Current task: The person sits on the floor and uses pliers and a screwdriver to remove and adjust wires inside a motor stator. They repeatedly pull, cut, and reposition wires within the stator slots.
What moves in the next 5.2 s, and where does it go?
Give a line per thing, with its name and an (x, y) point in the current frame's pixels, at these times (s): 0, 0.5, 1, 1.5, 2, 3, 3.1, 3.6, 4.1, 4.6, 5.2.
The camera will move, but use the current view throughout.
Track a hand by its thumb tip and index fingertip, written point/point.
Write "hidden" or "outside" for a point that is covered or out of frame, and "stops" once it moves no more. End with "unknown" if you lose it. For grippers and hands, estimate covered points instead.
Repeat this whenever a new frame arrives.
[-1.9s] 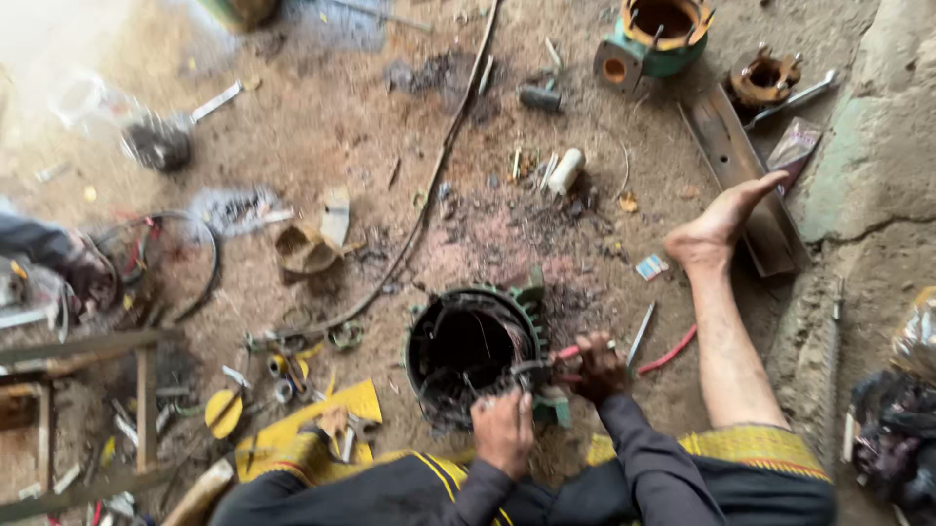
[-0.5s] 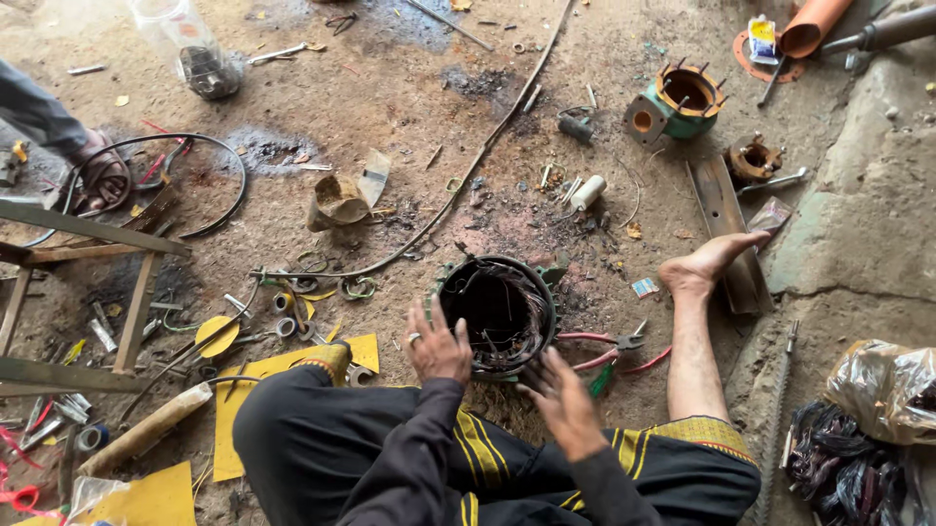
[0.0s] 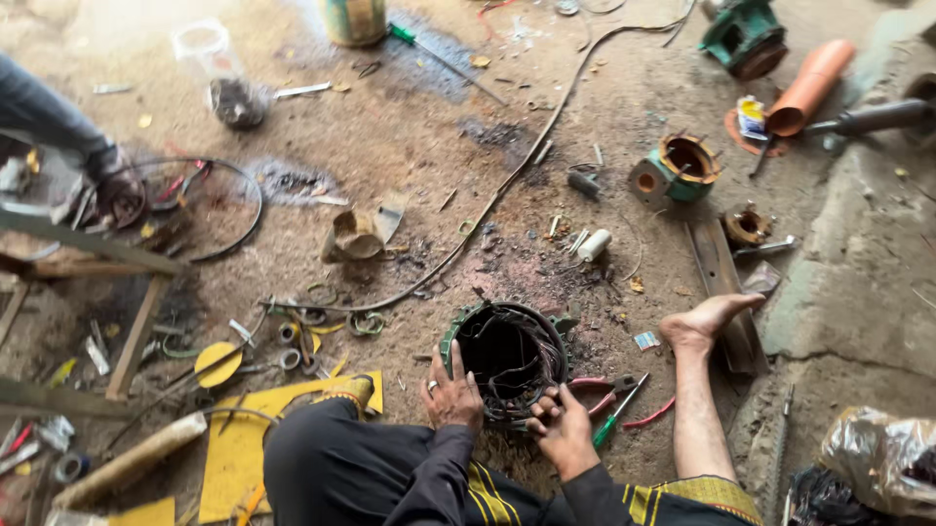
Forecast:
green motor stator: (505, 361) (505, 348) (513, 350) (540, 352) stops
left hand: (469, 364)/(452, 333) (469, 367)/(453, 332) (473, 360)/(456, 328) (508, 390)/(503, 344) (511, 375)/(523, 368) (457, 443)/(452, 441) (466, 474)/(459, 466) (520, 447)/(533, 419) (470, 423)/(486, 402) (470, 415)/(481, 397) (488, 409)/(497, 387)
right hand: (563, 374)/(556, 385) (687, 264)/(752, 285) (738, 269)/(740, 290) (767, 273)/(777, 290) (710, 497)/(687, 452) (503, 460)/(515, 422) (509, 472)/(513, 445) (595, 454)/(595, 441) (595, 427)/(618, 420) (560, 457)/(585, 446) (523, 447)/(524, 457)

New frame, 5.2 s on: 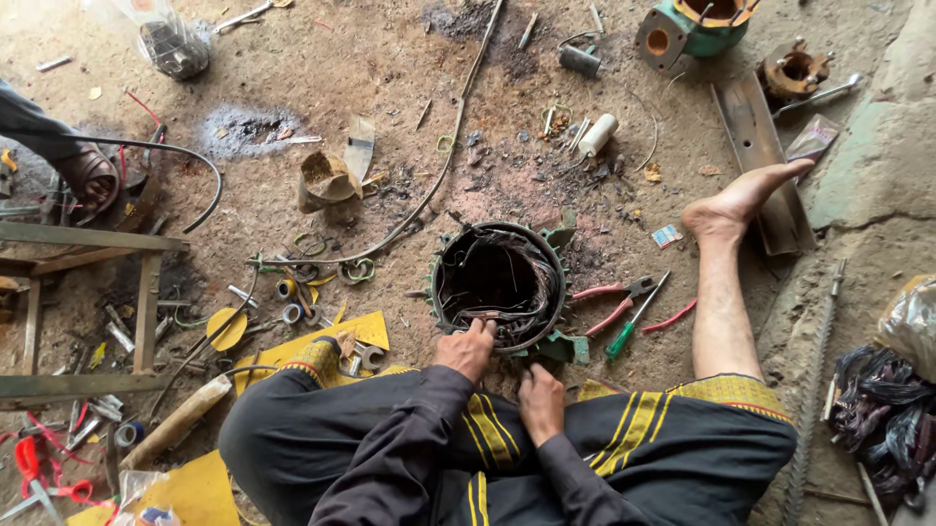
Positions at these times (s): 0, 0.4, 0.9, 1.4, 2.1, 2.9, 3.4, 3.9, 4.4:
left hand: (481, 338)/(489, 315) (477, 332)/(485, 309) (471, 333)/(476, 322) (474, 316)/(478, 311) (401, 295)/(416, 297) (447, 204)/(442, 211) (518, 181)/(511, 175) (497, 349)/(502, 332) (477, 331)/(483, 323)
right hand: (526, 369)/(528, 377) (524, 369)/(518, 371) (514, 372)/(517, 378) (520, 371)/(515, 365) (536, 387)/(537, 372) (545, 386)/(542, 374) (546, 388)/(544, 377) (523, 369)/(526, 362) (526, 363)/(532, 357)

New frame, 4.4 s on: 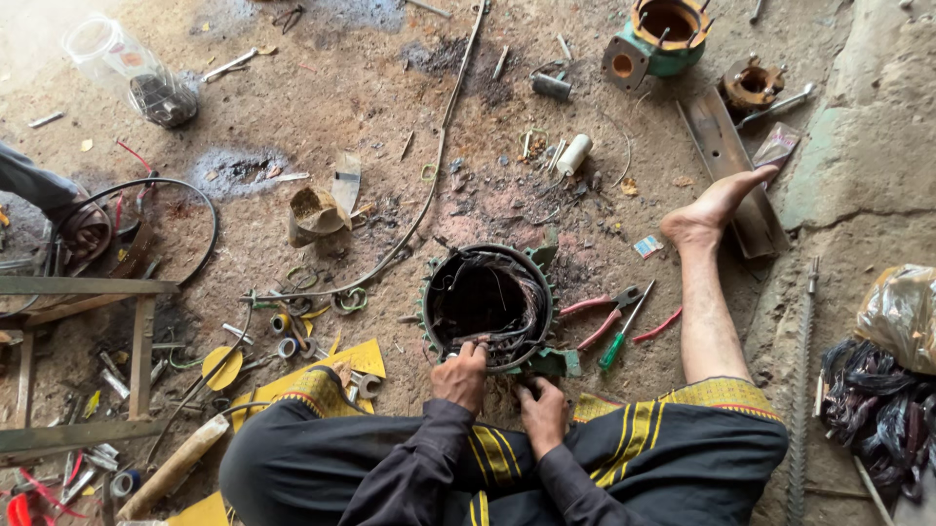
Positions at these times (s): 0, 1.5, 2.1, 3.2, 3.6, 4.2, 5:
left hand: (471, 356)/(476, 348) (472, 349)/(476, 349) (480, 352)/(487, 339) (503, 357)/(511, 354) (502, 357)/(519, 350) (499, 341)/(507, 333) (414, 378)/(435, 370)
right hand: (521, 387)/(526, 381) (544, 378)/(555, 367) (518, 383)/(523, 378) (521, 396)/(519, 383) (520, 392)/(518, 381) (519, 392)/(519, 382) (486, 434)/(483, 395)

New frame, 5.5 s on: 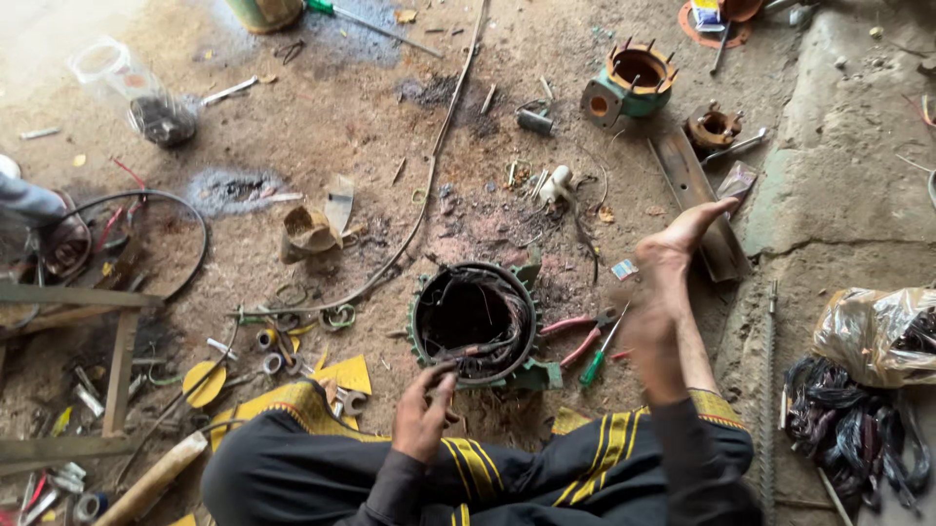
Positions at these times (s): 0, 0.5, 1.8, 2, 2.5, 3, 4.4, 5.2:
left hand: (448, 384)/(451, 370) (447, 393)/(450, 374) (492, 380)/(482, 381) (492, 359)/(490, 348) (432, 381)/(438, 368) (435, 422)/(453, 413) (463, 427)/(441, 401) (395, 411)/(410, 408)
right hand: (674, 301)/(671, 275) (551, 447)/(547, 431) (513, 386)/(500, 371) (505, 378)/(500, 368) (502, 403)/(488, 383) (598, 375)/(579, 384) (619, 365)/(637, 334) (583, 433)/(583, 412)

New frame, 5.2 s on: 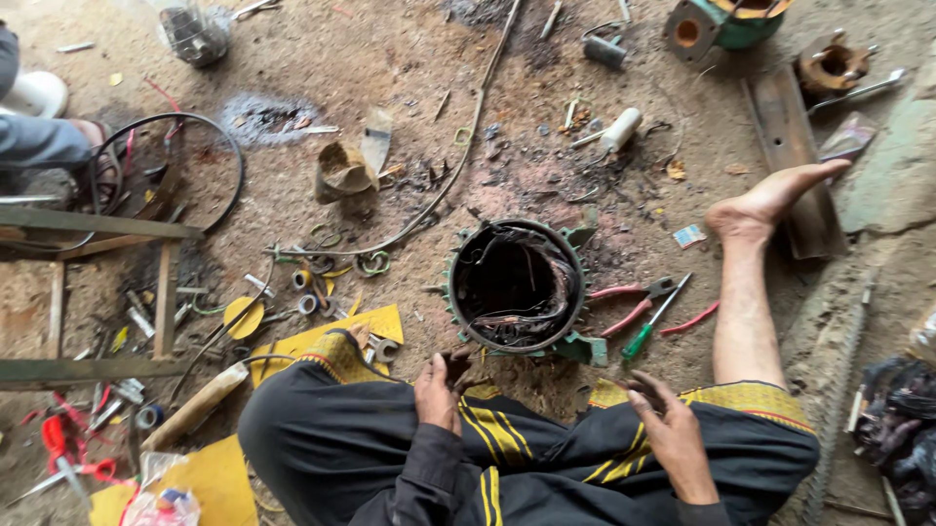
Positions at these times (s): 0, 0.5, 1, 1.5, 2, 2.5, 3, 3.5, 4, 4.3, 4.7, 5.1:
red-handled pliers: (633, 301) (633, 301) (633, 301) (650, 279) (657, 290) (605, 385) (571, 346) (565, 350) (576, 343) (589, 332) (592, 323) (595, 312)
green-handled screwdriver: (652, 321) (652, 321) (652, 321) (683, 286) (663, 320) (672, 299) stops
dark burnt wire bundle: hidden hidden hidden hidden hidden hidden (507, 316) (507, 316) (507, 316) (519, 321) (521, 324) (526, 329)
left hand: (436, 357)/(450, 355) (421, 366)/(373, 359) (520, 358)/(513, 329) (536, 312)/(541, 300) (527, 285)/(532, 278) (518, 309)/(514, 291) (565, 354)/(553, 337) (564, 359)/(557, 350) (581, 358)/(575, 349) (594, 374)/(593, 361) (581, 397)/(581, 386) (580, 402)/(580, 390)
right hand: (632, 396)/(633, 374) (646, 349)/(665, 338) (681, 279)/(695, 281) (850, 146)/(825, 152) (835, 166)/(812, 165) (640, 387)/(620, 386) (606, 324)/(600, 343) (588, 340)/(582, 331) (599, 392)/(626, 343) (623, 357)/(636, 334) (630, 347)/(634, 329) (644, 331)/(642, 316)

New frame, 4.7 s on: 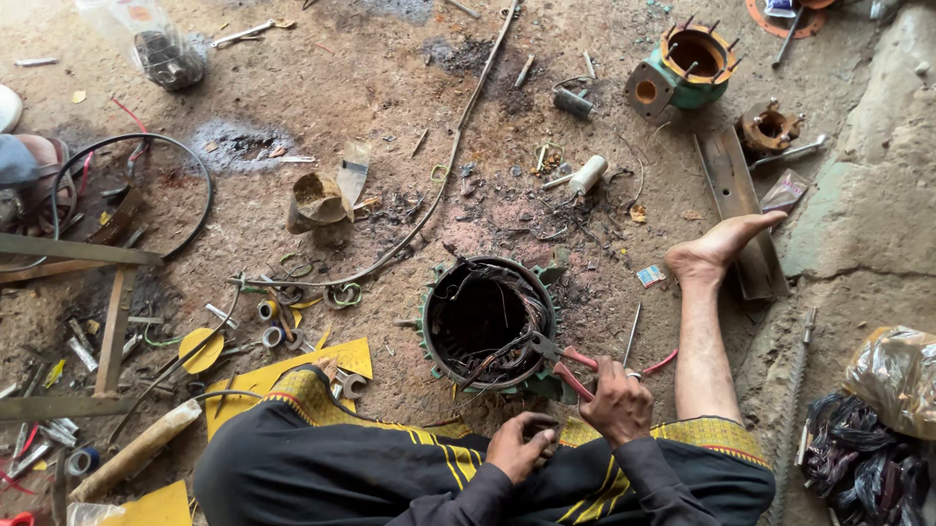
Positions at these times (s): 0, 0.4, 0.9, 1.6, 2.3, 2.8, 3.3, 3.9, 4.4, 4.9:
red-handled pliers: (563, 359) (565, 353) (565, 359) (572, 350) (576, 345) (555, 327) (560, 342) stops
dark burnt wire bundle: (494, 358) (499, 363) (506, 370) (547, 350) (523, 357) (518, 362) (522, 359) (542, 363) (540, 363) (521, 376)
left hand: (551, 433)/(552, 422) (550, 438)/(551, 425) (549, 437)/(546, 428) (564, 396)/(552, 374) (521, 360)/(515, 360) (522, 363)/(516, 361) (521, 365)/(515, 361) (536, 386)/(539, 374) (548, 387)/(515, 346) (500, 342)/(496, 347)
right hand: (600, 383)/(604, 366) (613, 367)/(611, 353) (766, 210)/(762, 221) (807, 215)/(781, 215) (630, 360)/(604, 310) (572, 336)/(581, 279) (621, 355)/(611, 340) (797, 207)/(775, 208) (807, 213)/(780, 213) (616, 347)/(595, 311)

